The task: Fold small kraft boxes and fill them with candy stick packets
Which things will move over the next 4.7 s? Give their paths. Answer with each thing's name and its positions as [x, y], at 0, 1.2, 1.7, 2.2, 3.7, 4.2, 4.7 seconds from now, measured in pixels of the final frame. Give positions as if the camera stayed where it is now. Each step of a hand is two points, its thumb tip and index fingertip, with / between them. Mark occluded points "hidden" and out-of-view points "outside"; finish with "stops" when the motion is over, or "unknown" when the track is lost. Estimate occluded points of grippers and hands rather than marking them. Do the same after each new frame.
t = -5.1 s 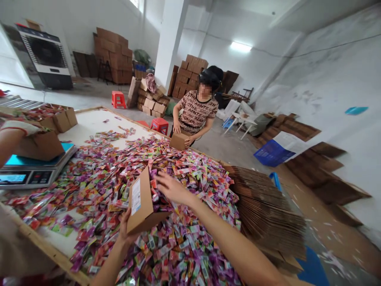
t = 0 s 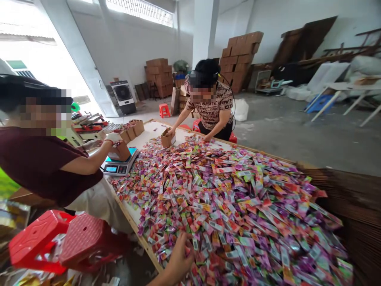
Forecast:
small kraft box with white label: hidden [216, 273] outside outside hidden [203, 204] [194, 192]
left hand: [194, 252]/[194, 239] [185, 211]/[187, 217] outside/[219, 258] outside/[218, 285] unknown

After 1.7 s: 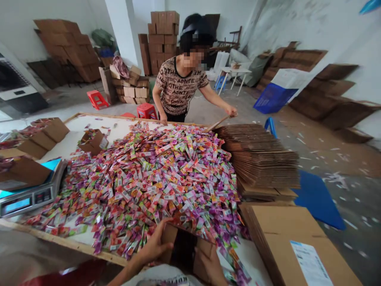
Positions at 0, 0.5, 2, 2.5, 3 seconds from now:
small kraft box with white label: [186, 249] [187, 248] hidden [153, 185] [144, 178]
left hand: [172, 245]/[172, 219] [172, 260]/[173, 240] unknown
right hand: [197, 244]/[202, 229] [213, 258]/[207, 253] [178, 140]/[174, 135] unknown

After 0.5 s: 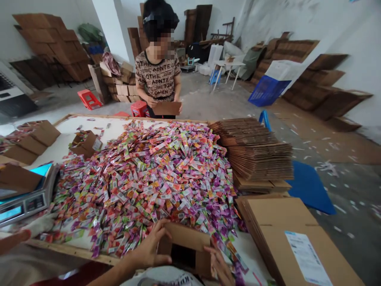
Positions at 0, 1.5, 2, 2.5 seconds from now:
small kraft box with white label: [185, 248] hidden [149, 186] [139, 180]
right hand: [211, 256]/[206, 250] [173, 139]/[169, 134] unknown

